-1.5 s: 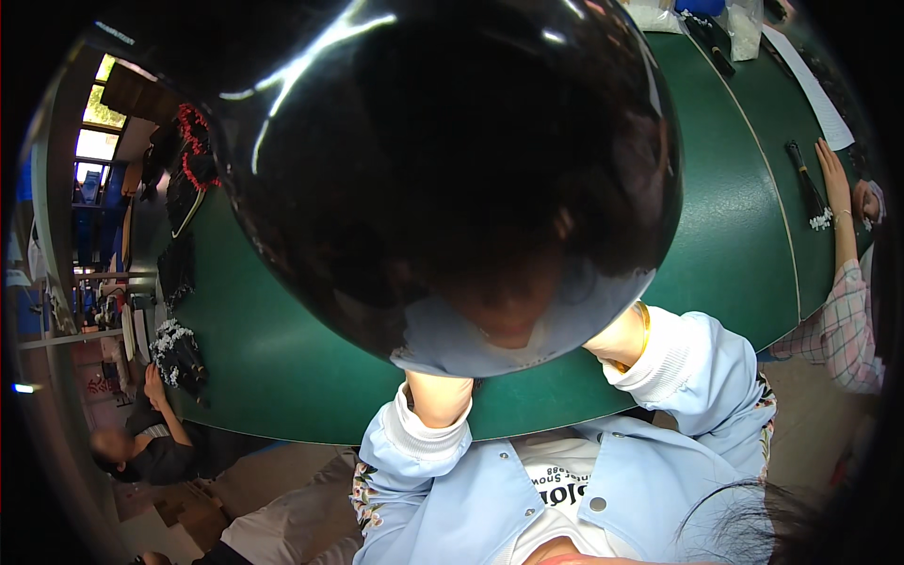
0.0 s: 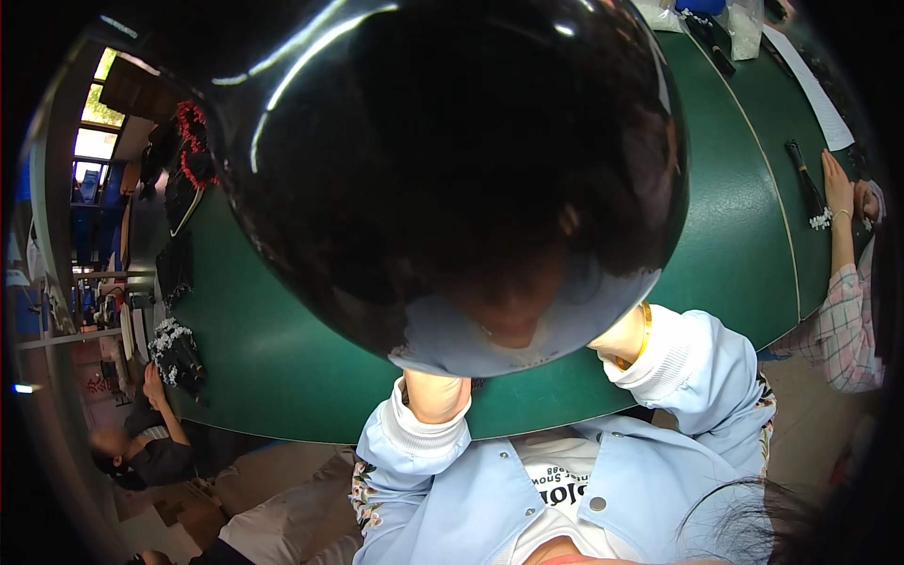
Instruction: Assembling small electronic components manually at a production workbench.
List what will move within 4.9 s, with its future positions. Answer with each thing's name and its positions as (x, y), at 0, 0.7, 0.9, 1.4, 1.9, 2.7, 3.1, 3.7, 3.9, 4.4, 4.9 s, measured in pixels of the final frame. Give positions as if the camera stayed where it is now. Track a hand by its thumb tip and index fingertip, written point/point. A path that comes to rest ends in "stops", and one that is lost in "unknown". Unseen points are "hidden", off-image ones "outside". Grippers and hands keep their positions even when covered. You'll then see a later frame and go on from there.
left hand: (467, 312)/(462, 298) (474, 312)/(463, 291) (479, 314)/(471, 294) (472, 315)/(460, 290) (470, 315)/(466, 288) (484, 319)/(471, 293) (479, 317)/(468, 284) (478, 319)/(469, 288) (481, 318)/(472, 289) (472, 315)/(468, 285) (471, 312)/(468, 284)

